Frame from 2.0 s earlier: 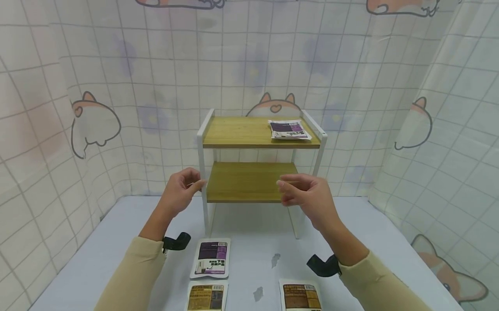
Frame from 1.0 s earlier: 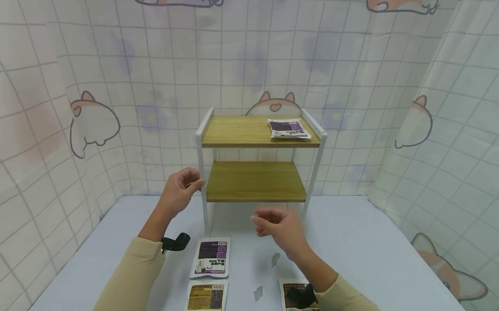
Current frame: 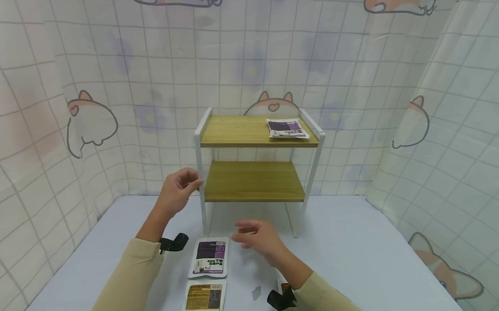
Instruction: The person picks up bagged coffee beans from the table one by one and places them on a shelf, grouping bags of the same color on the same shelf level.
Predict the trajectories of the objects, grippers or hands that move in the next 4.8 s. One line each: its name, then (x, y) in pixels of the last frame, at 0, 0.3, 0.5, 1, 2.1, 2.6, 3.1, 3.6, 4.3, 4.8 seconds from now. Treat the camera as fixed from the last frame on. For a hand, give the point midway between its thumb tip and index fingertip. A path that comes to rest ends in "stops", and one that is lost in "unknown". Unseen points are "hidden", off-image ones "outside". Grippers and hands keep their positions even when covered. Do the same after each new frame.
right hand: (233, 227) (229, 231) (225, 233) (218, 242) (218, 249) stops

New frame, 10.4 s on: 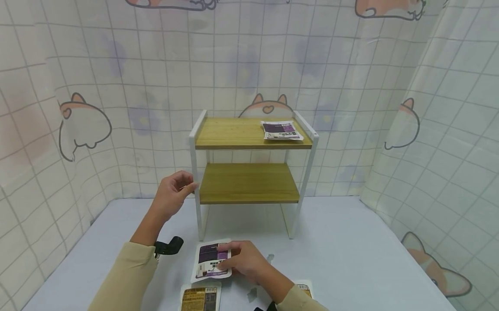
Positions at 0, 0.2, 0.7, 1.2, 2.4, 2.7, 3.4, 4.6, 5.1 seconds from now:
purple and white coffee bag: (212, 260) (214, 258) (216, 255) (220, 252) (223, 245) (224, 241) (224, 230) (225, 214) (226, 208)
right hand: (218, 255) (219, 254) (223, 252) (225, 249) (229, 243) (231, 239) (231, 229) (233, 212) (234, 207)

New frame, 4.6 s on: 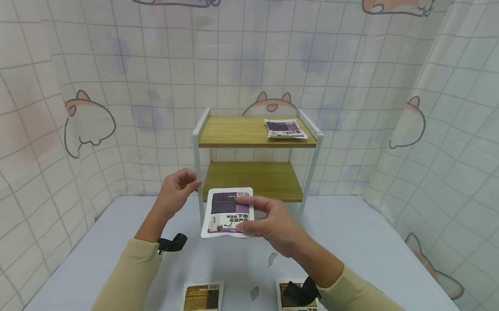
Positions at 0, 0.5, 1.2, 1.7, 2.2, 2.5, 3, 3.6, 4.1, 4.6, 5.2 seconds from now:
purple and white coffee bag: (228, 213) (229, 206) (229, 198) (227, 189) (226, 180) (227, 174) (227, 164) (230, 153) (227, 148) (227, 147) (225, 145)
right hand: (237, 210) (237, 205) (237, 197) (236, 189) (236, 180) (235, 174) (235, 164) (237, 152) (235, 148) stops

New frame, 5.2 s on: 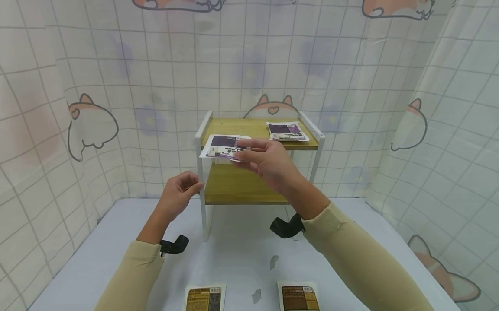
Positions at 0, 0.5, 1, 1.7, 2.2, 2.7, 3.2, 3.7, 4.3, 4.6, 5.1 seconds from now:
purple and white coffee bag: (227, 147) (226, 146) (227, 144) (228, 142) (229, 141) (229, 141) (229, 140) (229, 141) (230, 139) stops

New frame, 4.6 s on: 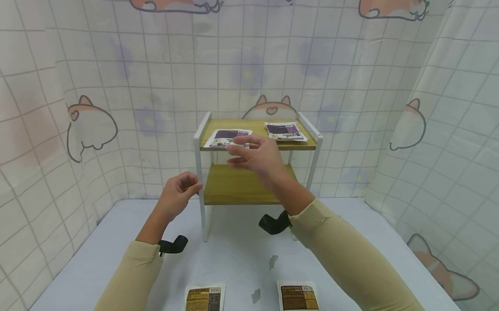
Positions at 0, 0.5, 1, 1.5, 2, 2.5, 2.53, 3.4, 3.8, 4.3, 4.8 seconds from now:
right hand: (230, 144) (232, 143) (233, 142) (234, 142) (233, 140) (233, 138) (233, 138) (233, 138) (233, 138) (239, 147) (246, 162)

